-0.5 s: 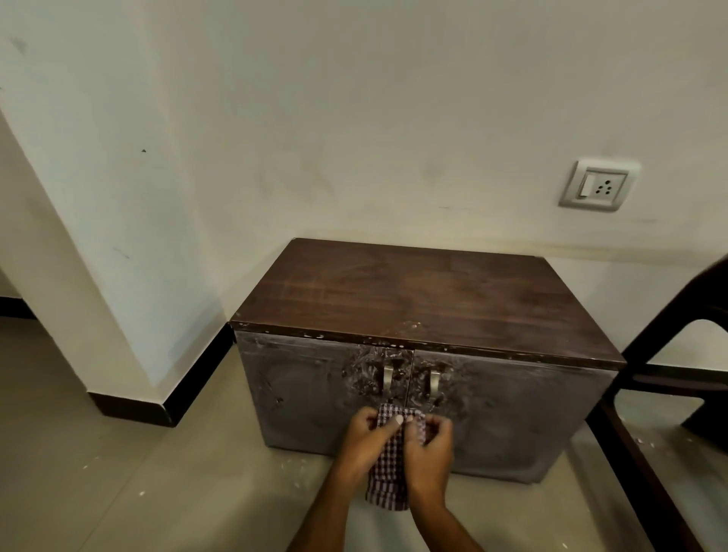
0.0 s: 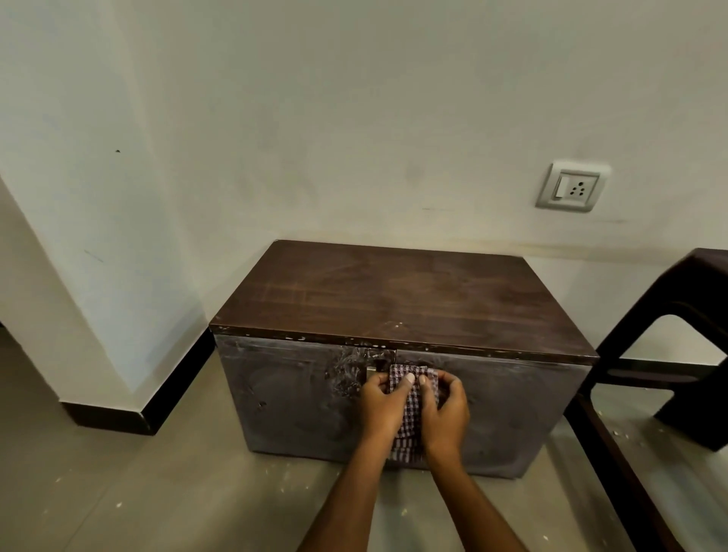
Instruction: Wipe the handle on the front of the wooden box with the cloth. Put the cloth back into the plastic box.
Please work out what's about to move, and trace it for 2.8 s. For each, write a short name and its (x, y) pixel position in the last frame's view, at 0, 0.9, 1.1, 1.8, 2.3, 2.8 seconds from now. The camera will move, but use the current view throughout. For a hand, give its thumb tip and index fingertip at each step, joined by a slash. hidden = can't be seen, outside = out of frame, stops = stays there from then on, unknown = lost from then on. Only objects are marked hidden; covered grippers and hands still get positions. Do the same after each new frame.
checkered cloth: (411, 410) (409, 437) (417, 439) (613, 263) outside outside
left hand: (409, 374)/(401, 373) (406, 409)/(404, 411) (415, 409)/(409, 411) (607, 239)/(584, 240) outside outside
right hand: (427, 379)/(434, 372) (420, 413)/(426, 410) (428, 409)/(439, 413) (627, 237)/(621, 245) outside outside

